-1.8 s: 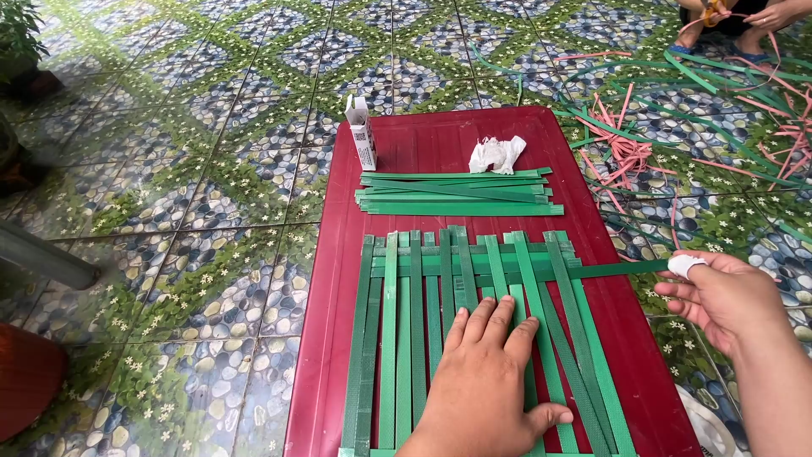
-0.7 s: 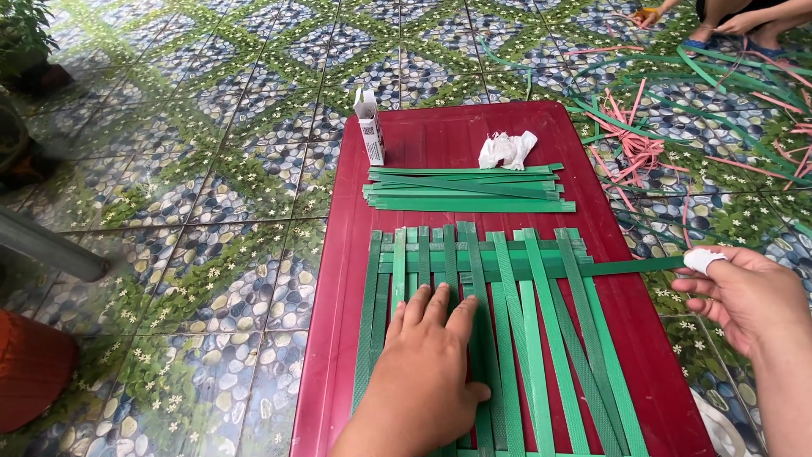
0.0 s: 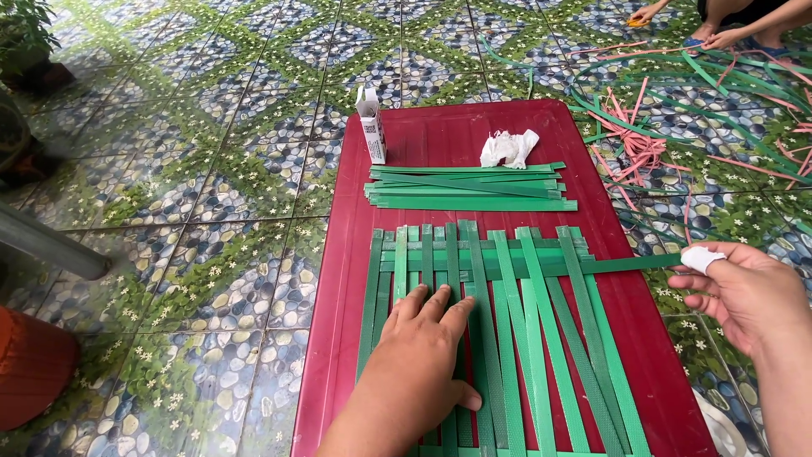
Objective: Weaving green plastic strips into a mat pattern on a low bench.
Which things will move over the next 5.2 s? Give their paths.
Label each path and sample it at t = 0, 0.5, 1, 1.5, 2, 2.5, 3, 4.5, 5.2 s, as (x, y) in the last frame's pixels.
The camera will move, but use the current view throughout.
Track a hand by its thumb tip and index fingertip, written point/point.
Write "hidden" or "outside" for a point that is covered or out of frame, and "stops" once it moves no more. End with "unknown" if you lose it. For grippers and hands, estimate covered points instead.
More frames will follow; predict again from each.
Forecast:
dark green plastic strip: (575, 268) (557, 270) (537, 272) (520, 271) (514, 272) (507, 272) (494, 273) (492, 274) (487, 275)
left hand: (475, 407)/(469, 299) (473, 407)/(469, 302) (475, 406)/(470, 302) (476, 407)/(469, 303) (476, 407)/(468, 304) (377, 297)/(357, 285) (381, 295)/(364, 277) (371, 297)/(377, 277) (374, 293)/(365, 260)
right hand: (694, 262)/(690, 249) (678, 271)/(669, 253) (657, 275)/(645, 255) (635, 269)/(628, 256) (624, 269)/(621, 259) (628, 275)/(619, 257) (610, 273)/(608, 256) (613, 277)/(608, 252) (603, 285)/(599, 257)

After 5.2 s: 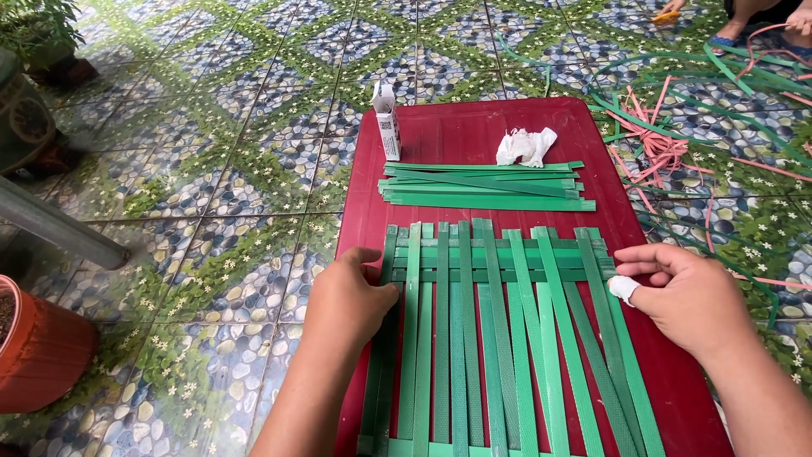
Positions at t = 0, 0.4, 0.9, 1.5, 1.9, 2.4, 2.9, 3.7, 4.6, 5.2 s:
dark green plastic strip: (482, 183) (482, 183) (482, 183) (482, 183) (482, 183) (482, 183) (465, 165) (536, 276) (768, 328) (748, 292)
left hand: (386, 291)/(378, 257) (383, 288)/(377, 253) (384, 291)/(378, 253) (390, 278)/(380, 256) (404, 299)/(377, 263) (376, 250)/(383, 241) (362, 249)/(365, 234) (410, 262)/(407, 280) (354, 244)/(366, 246) (436, 286)/(436, 275)
right hand: (620, 289)/(617, 260) (622, 287)/(614, 266) (617, 287)/(613, 269) (619, 287)/(614, 270) (618, 282)/(611, 264) (576, 202)/(565, 181) (544, 179)/(534, 165) (699, 300)/(674, 253) outside outside

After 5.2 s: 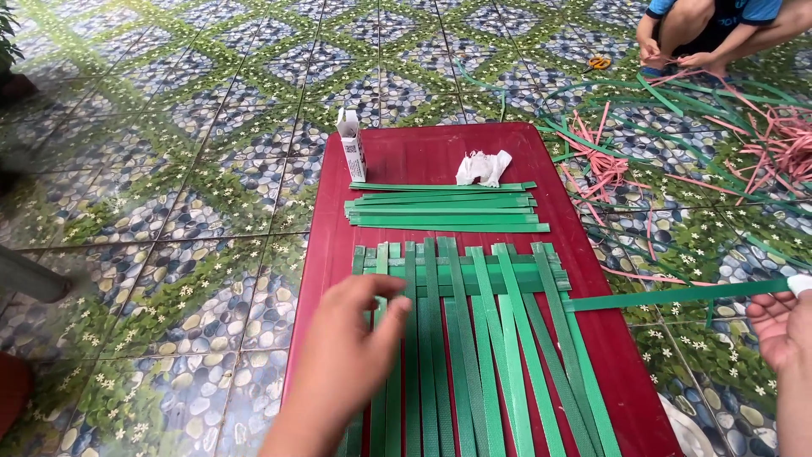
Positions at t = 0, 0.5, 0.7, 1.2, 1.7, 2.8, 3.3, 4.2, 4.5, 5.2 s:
dark green plastic strip: (683, 294) (652, 295) (647, 295) (639, 292) (623, 292) (622, 289) (601, 293) (574, 295) (563, 297) (550, 298)
left hand: (404, 303)/(403, 292) (571, 427)/(561, 353) (569, 423)/(556, 357) (564, 425)/(551, 356) (566, 426)/(539, 347) (544, 423)/(520, 346) (542, 444)/(514, 342) (543, 443)/(513, 343) (543, 444)/(513, 345) (460, 422)/(440, 342)
right hand: (797, 293)/(781, 292) (758, 306)/(743, 299) (755, 305)/(735, 299) (754, 293)/(734, 292) (738, 290)/(722, 291) (728, 279)/(722, 279) (717, 292)/(708, 289) (686, 289)/(683, 284) (674, 295)/(671, 287) (660, 294)/(655, 288)

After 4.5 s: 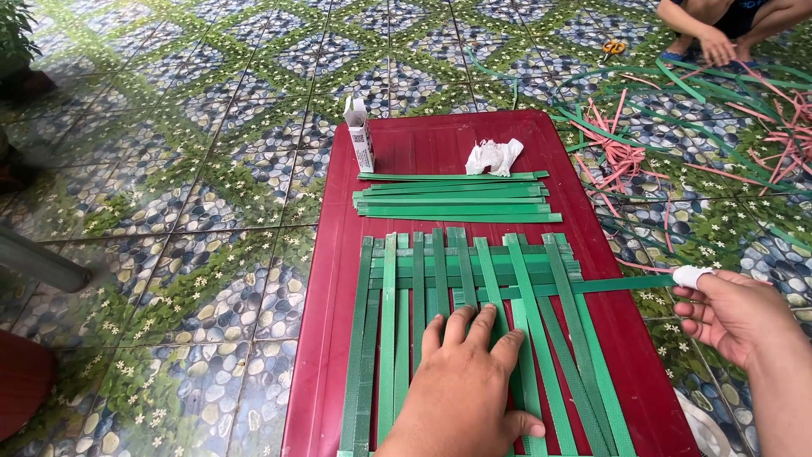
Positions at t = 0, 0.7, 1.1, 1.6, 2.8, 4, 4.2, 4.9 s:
dark green plastic strip: (574, 287) (560, 288) (543, 290) (521, 290) (508, 291) (489, 291) (486, 291) (476, 293)
left hand: (550, 433)/(521, 334) (466, 411)/(446, 331) (464, 411)/(447, 329) (463, 411)/(450, 331) (459, 406)/(452, 332) (358, 320)/(352, 291) (360, 320)/(353, 294) (366, 304)/(355, 293)
right hand: (690, 285)/(687, 277) (676, 284)/(670, 278) (661, 283)/(656, 276) (639, 288)/(631, 277) (622, 289)/(617, 280) (619, 296)/(605, 277) (618, 298)/(602, 278) (597, 301)/(587, 279)

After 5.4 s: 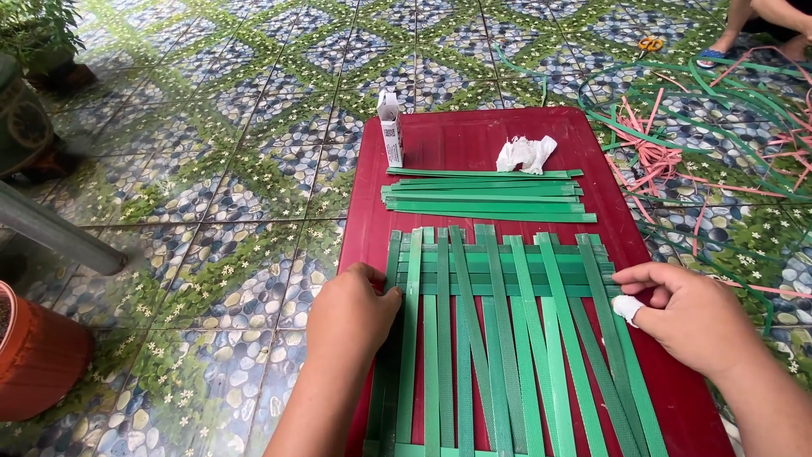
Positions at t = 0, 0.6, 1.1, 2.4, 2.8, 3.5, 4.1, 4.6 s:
bright green plastic strip: hidden hidden (467, 192) (677, 201) (705, 247) (744, 311) (703, 311) (681, 302)
bunch of green plastic strips: (483, 199) (483, 199) (460, 191) (300, 217) (333, 240) (343, 258) (347, 261) (348, 266)
left hand: (391, 295)/(380, 286) (388, 263)/(380, 251) (377, 256)/(372, 245) (325, 227)/(349, 231) (346, 264)/(353, 280) (359, 279)/(360, 290) (364, 280)/(361, 295) (366, 284)/(362, 299)
right hand: (626, 307)/(616, 282) (596, 227)/(590, 204) (554, 197)/(531, 191) outside unknown

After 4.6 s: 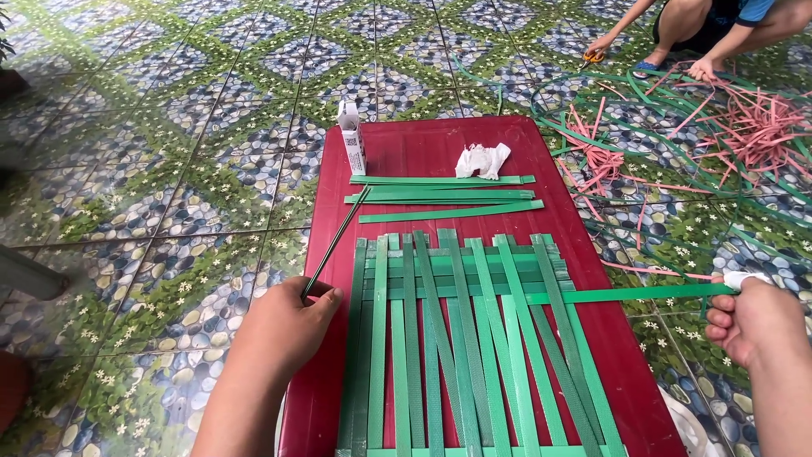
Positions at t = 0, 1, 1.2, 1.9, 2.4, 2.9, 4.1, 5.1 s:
bright green plastic strip: (627, 293) (618, 288) (609, 290) (581, 294) (561, 298) (555, 297) (553, 295) (536, 297)
bunch of green plastic strips: (315, 277) (316, 280) (316, 280) (317, 282) (319, 283) (433, 324) (433, 327) (429, 350)
left hand: (333, 293)/(331, 309) (335, 295)/(330, 308) (335, 296)/(330, 310) (338, 296)/(332, 311) (339, 297)/(333, 310) (459, 359)/(426, 338) (457, 393)/(427, 307) (440, 398)/(427, 344)
right hand: (736, 295)/(730, 290) (721, 276)/(700, 266) (713, 273)/(691, 270) (685, 286)/(668, 282) (665, 283)/(651, 283) (665, 287)/(652, 282) (656, 284)/(641, 274) (638, 288)/(625, 279)

